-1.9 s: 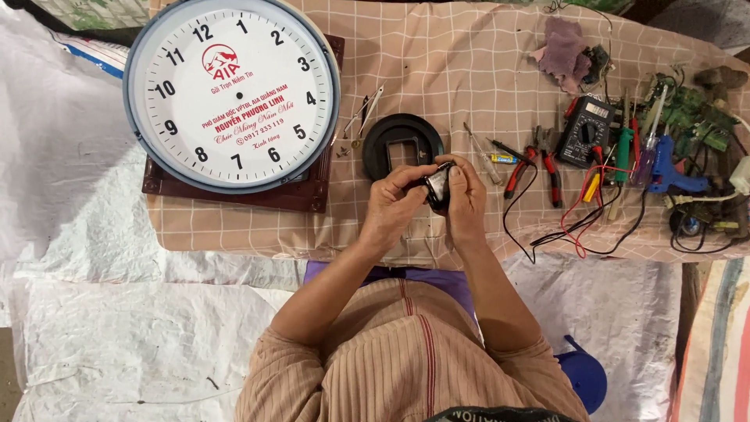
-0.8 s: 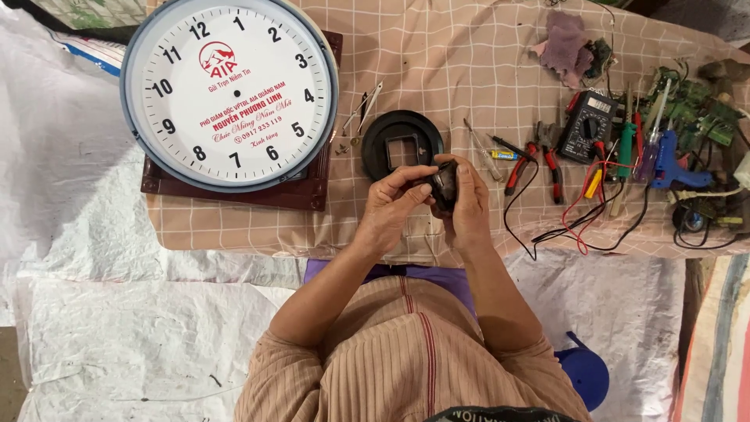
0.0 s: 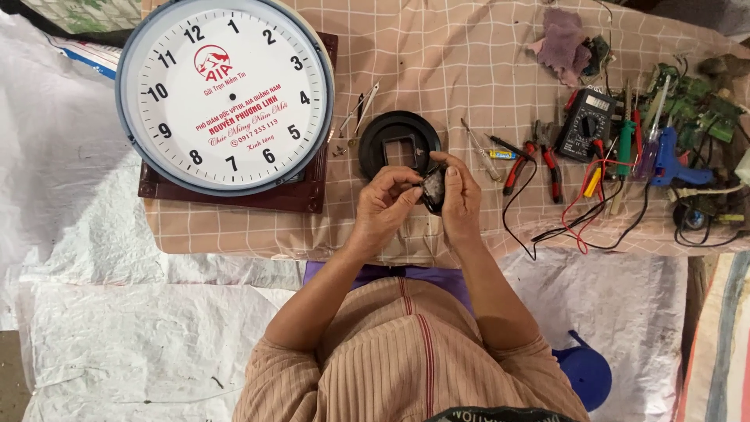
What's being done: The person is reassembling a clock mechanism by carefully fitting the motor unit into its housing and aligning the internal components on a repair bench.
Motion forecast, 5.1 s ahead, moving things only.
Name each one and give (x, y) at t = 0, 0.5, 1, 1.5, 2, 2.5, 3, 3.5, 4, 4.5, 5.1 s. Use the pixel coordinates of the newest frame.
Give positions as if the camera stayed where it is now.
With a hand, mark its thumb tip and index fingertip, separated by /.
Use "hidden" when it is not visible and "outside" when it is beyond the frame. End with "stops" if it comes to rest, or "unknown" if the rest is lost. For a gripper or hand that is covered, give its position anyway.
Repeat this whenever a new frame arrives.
right hand: (458, 166)/(439, 154) (447, 161)/(427, 151) (442, 158)/(421, 153) (449, 156)/(428, 153) (451, 157)/(430, 155) (449, 159)/(430, 155) (445, 162)/(431, 154) (446, 162)/(433, 156) (437, 166)/(426, 160) (455, 163)/(434, 161) (450, 164)/(432, 162)

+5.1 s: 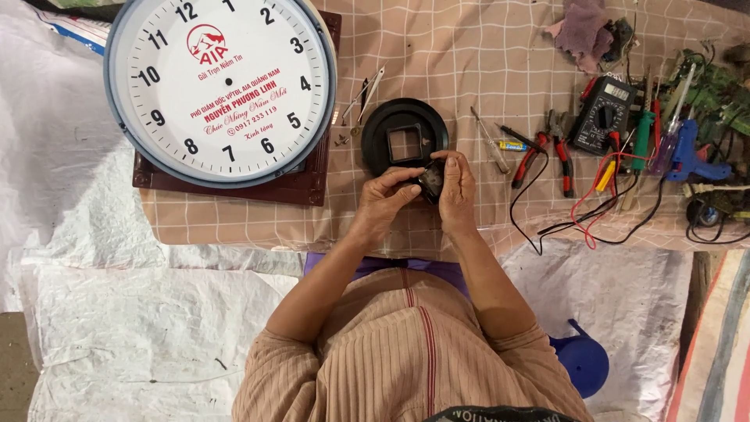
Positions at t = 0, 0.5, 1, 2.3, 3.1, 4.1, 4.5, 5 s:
black clock movement with white gears: (431, 182) (430, 178) (430, 176) (454, 176) stops
clear plastic movement cover: (432, 181) (429, 177) (428, 172) (454, 172) (461, 175) stops
left hand: (422, 186)/(421, 169) (422, 185)/(420, 164) (438, 207)/(417, 148) (450, 207)/(449, 151) (442, 172)/(454, 148) (441, 176)/(453, 158) (440, 178)/(446, 165) (439, 174)/(444, 165)
right hand: (458, 157)/(438, 154) (454, 156)/(434, 145) (441, 171)/(444, 139) (455, 182)/(450, 150) (463, 181)/(460, 151) (467, 183)/(458, 158) (460, 187)/(454, 159) (458, 185)/(452, 158)

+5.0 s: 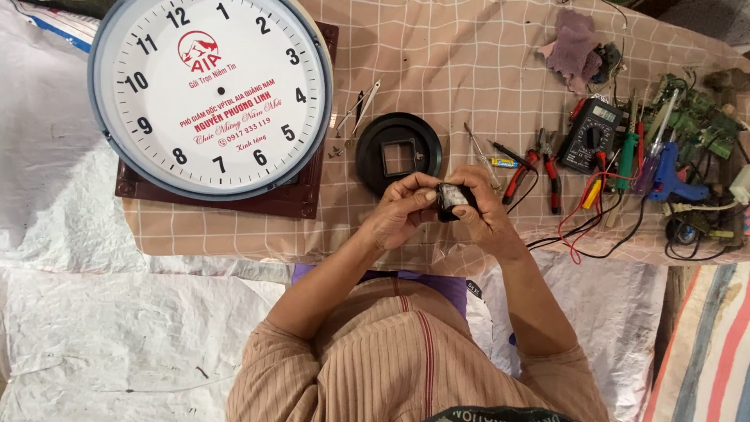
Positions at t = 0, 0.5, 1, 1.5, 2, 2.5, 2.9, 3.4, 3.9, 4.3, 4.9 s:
black clock movement with white gears: (452, 200) (451, 192) (452, 190) (446, 186) (446, 179) (440, 181) (442, 182) (437, 187) (440, 188) (444, 188) (446, 175)
clear plastic movement cover: (454, 197) (451, 188) (451, 185) (446, 179) (446, 175) (441, 178) (442, 179) (437, 185) (440, 185) hidden hidden
left hand: (436, 192)/(441, 183) (432, 186)/(436, 177) (442, 190)/(440, 173) (442, 186)/(436, 169) (432, 183)/(427, 166) (429, 186)/(424, 168) (432, 190)/(425, 170) (435, 192)/(425, 175) (436, 195)/(427, 178) (438, 184)/(436, 162) (434, 174)/(429, 163)
right hand: (455, 205)/(449, 177) (452, 196)/(448, 168) (447, 192)/(446, 167) (458, 176)/(453, 150) (447, 177)/(459, 148) (453, 178)/(455, 157) (455, 180)/(460, 157) (456, 179)/(448, 175) (460, 180)/(450, 172) (448, 176)/(439, 173) (447, 191)/(454, 175)

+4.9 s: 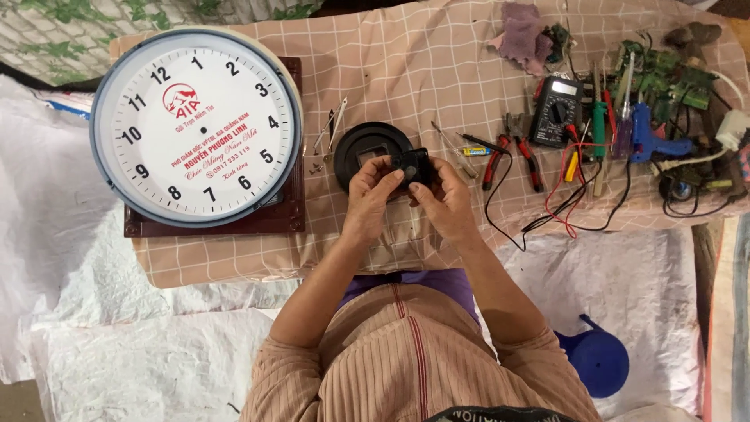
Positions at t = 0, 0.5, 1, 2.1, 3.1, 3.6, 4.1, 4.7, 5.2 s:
black clock movement with white gears: (411, 169) (429, 180) (434, 166) (441, 134) (435, 137) (436, 138) (440, 129) (426, 119) (431, 123)
clear plastic movement cover: hidden hidden hidden (442, 133) (437, 136) (439, 137) (444, 130) (469, 115) (462, 111)
left hand: (401, 170)/(397, 161) (417, 179)/(412, 164) (424, 157)/(418, 157) (428, 115)/(432, 117) (421, 126)/(432, 115) (424, 128)/(433, 117) (436, 148)/(435, 111) (422, 138)/(416, 101) (423, 142)/(420, 104)
right hand: (412, 182)/(417, 167) (427, 194)/(429, 175) (436, 174)/(439, 153) (447, 139)/(451, 116) (443, 143)/(446, 120) (444, 144)/(446, 117) (450, 140)/(452, 116) (471, 131)/(476, 102) (462, 126)/(472, 97)

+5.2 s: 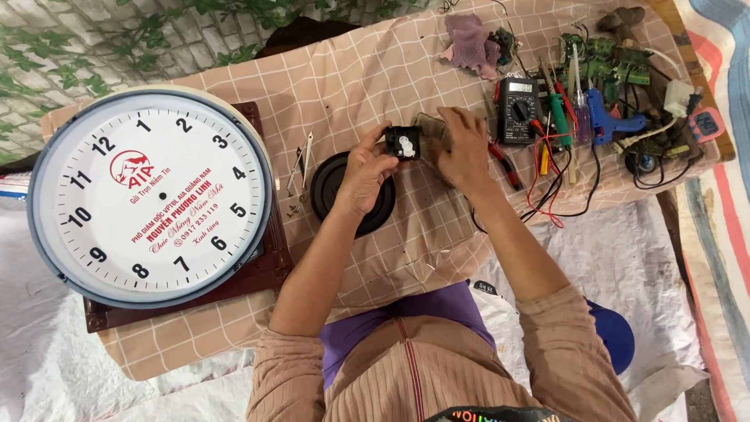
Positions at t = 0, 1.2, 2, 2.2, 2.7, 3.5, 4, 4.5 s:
black clock movement with white gears: (403, 143) (410, 145) (410, 145) (409, 144) (409, 144) (408, 142) (408, 153) (411, 157)
left hand: (398, 163)/(388, 127) (398, 166)/(393, 134) (400, 161)/(395, 125) (400, 161)/(394, 125) (399, 166)/(392, 131) (397, 163)/(391, 128) (401, 168)/(404, 129) (401, 153)/(406, 131)
right hand: (434, 141)/(438, 111) (423, 159)/(418, 148) (423, 166)/(417, 153) (424, 168)/(417, 154) (419, 165)/(411, 151) (417, 165)/(412, 153) (426, 152)/(415, 140) (435, 157)/(428, 143)

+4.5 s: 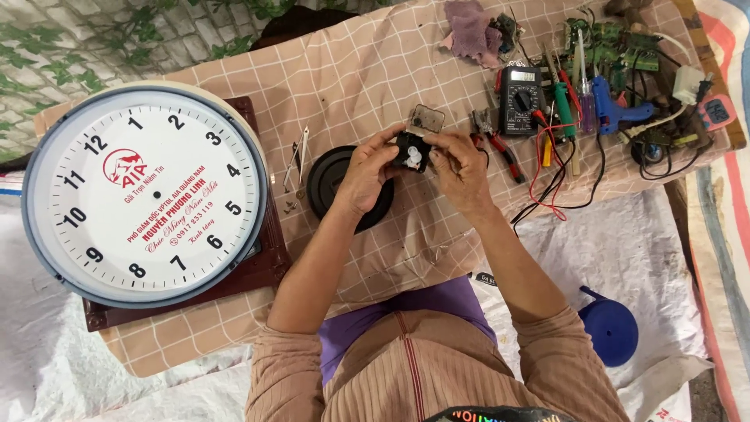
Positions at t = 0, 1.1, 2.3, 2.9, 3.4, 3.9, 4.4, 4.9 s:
left hand: (399, 147)/(405, 124) (404, 146)/(402, 126) (419, 171)/(410, 117) stops
right hand: (434, 150)/(427, 136) (424, 151)/(421, 144) (428, 167)/(436, 143) (432, 178)/(432, 161) (433, 176)/(433, 159) (440, 166)/(433, 149) (441, 156)/(434, 137) (423, 152)/(424, 144)

